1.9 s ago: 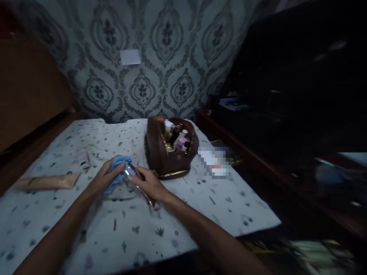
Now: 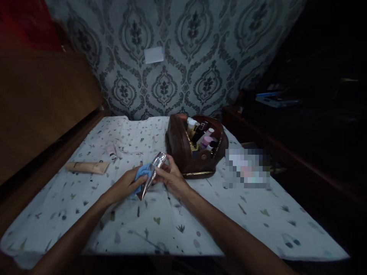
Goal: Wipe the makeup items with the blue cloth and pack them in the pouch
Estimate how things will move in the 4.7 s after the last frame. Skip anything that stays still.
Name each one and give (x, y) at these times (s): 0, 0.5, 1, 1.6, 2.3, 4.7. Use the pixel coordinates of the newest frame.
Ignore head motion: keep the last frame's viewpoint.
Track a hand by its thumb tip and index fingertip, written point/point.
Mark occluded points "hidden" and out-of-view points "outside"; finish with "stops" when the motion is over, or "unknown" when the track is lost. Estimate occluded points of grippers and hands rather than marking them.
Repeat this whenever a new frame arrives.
blue cloth: (143, 175) (119, 179) (124, 161) (129, 172) (128, 173) (184, 148)
shiny rose-gold tube: (152, 175) (139, 177) (137, 173) (139, 175) (140, 173) (229, 123)
left hand: (149, 174)/(150, 178) (126, 183)/(125, 186) (125, 162)/(126, 162) (127, 177)/(128, 168) (116, 179)/(125, 164) (172, 151)/(193, 139)
right hand: (155, 167)/(160, 155) (152, 170)/(156, 164) (148, 176)/(151, 169) (150, 174)/(150, 169) (149, 173)/(152, 173) (240, 128)/(238, 114)

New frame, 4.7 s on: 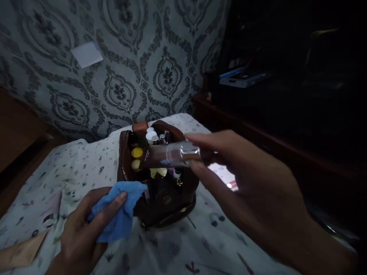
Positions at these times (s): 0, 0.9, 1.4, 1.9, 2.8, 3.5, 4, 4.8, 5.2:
blue cloth: (118, 210) (116, 210) (117, 209) (118, 208) (90, 209) (57, 240) (46, 215) (83, 231) (78, 212)
shiny rose-gold tube: (169, 156) (136, 157) hidden hidden hidden hidden hidden hidden hidden
pink tube with silver cap: (52, 209) (52, 209) (52, 209) (52, 209) (52, 209) (52, 209) (74, 214) (111, 224) (107, 213)
left hand: (105, 215)/(123, 195) (101, 217)/(122, 196) (101, 217)/(122, 195) (99, 219)/(121, 197) (76, 220)/(94, 195) (41, 254)/(58, 229) (50, 224)/(45, 213) (67, 246)/(84, 233) (75, 213)/(83, 209)
right hand: (192, 160)/(178, 138) (125, 132)/(129, 130) unknown

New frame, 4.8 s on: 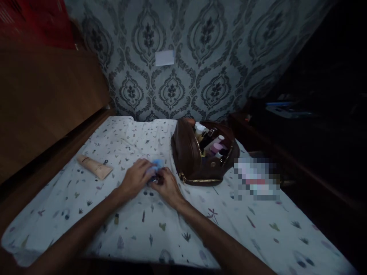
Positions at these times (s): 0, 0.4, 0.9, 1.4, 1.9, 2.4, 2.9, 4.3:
blue cloth: (157, 165) (140, 159) (148, 167) (136, 168) (137, 158) (141, 167) (144, 162) (139, 181)
pink tube with silver cap: (154, 176) (151, 169) (154, 170) (150, 169) (150, 170) (149, 171) (151, 171) (164, 192)
left hand: (151, 167)/(153, 167) (140, 158)/(141, 159) (147, 163)/(150, 161) (140, 157)/(138, 163) (139, 154)/(137, 161) (144, 162)/(142, 168) (147, 161)/(144, 166) (149, 165)/(155, 165)
right hand: (150, 182)/(152, 174) (157, 175)/(156, 174) (157, 176)/(156, 168) (156, 175)/(158, 167) (156, 174)/(158, 168) (155, 175)/(159, 169) (154, 175)/(158, 170) (155, 173)/(150, 182)

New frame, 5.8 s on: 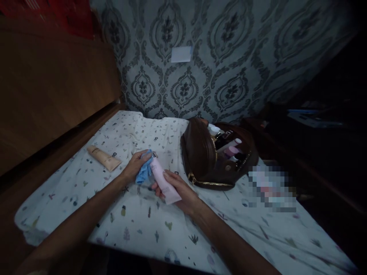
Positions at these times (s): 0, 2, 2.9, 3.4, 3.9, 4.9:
blue cloth: (144, 171) (153, 182) (140, 162) (139, 153) (163, 173) (193, 160)
pink tube with silver cap: (163, 180) (170, 170) (165, 167) (155, 165) (171, 157) (216, 147)
left hand: (153, 154)/(154, 158) (166, 170)/(165, 170) (152, 154)/(146, 149) (147, 140)/(148, 141) (177, 169)/(167, 163) unknown
right hand: (162, 174)/(158, 176) (168, 177)/(170, 163) (167, 176)/(173, 167) (156, 184)/(162, 183) (165, 175)/(171, 174) (228, 168)/(215, 159)

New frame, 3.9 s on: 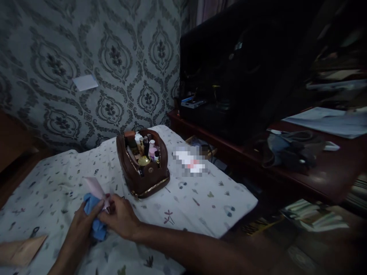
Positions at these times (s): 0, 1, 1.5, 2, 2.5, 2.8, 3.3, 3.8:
blue cloth: (95, 215) (112, 185) (121, 169) (118, 173) stops
pink tube with silver cap: (97, 192) (114, 167) (143, 143) (141, 148) (136, 152) (136, 153) stops
right hand: (95, 218)/(104, 210) (119, 186)/(121, 177) (148, 151)/(151, 150) (144, 151)/(148, 147) (142, 154)/(143, 151) (141, 156)/(142, 156) (140, 168)/(140, 159) (138, 160)/(140, 157)

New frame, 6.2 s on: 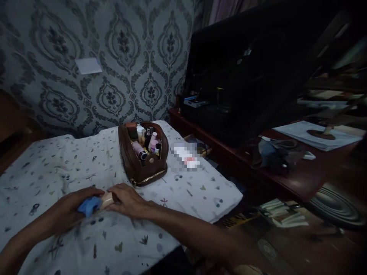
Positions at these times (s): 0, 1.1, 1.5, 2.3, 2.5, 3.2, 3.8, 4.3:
blue cloth: (89, 205) (73, 205) (73, 207) (71, 212) (80, 216) (80, 205) (81, 204) (77, 205)
beige tube: (106, 201) (86, 210) (82, 212) (82, 205) (80, 196) (90, 223) (89, 216) (85, 219)
left hand: (90, 203)/(100, 188) (74, 206)/(77, 207) (72, 203)/(75, 203) (74, 211)/(77, 204) (89, 209)/(91, 204) (88, 184)/(97, 186) (83, 182)/(90, 191) (77, 184)/(87, 188)
right hand: (104, 211)/(104, 194) (108, 208)/(109, 199) (107, 208)/(106, 197) (100, 200)/(108, 191) (98, 205)/(99, 191) (97, 211)/(99, 210) (97, 203)/(98, 208) (97, 214)/(100, 211)

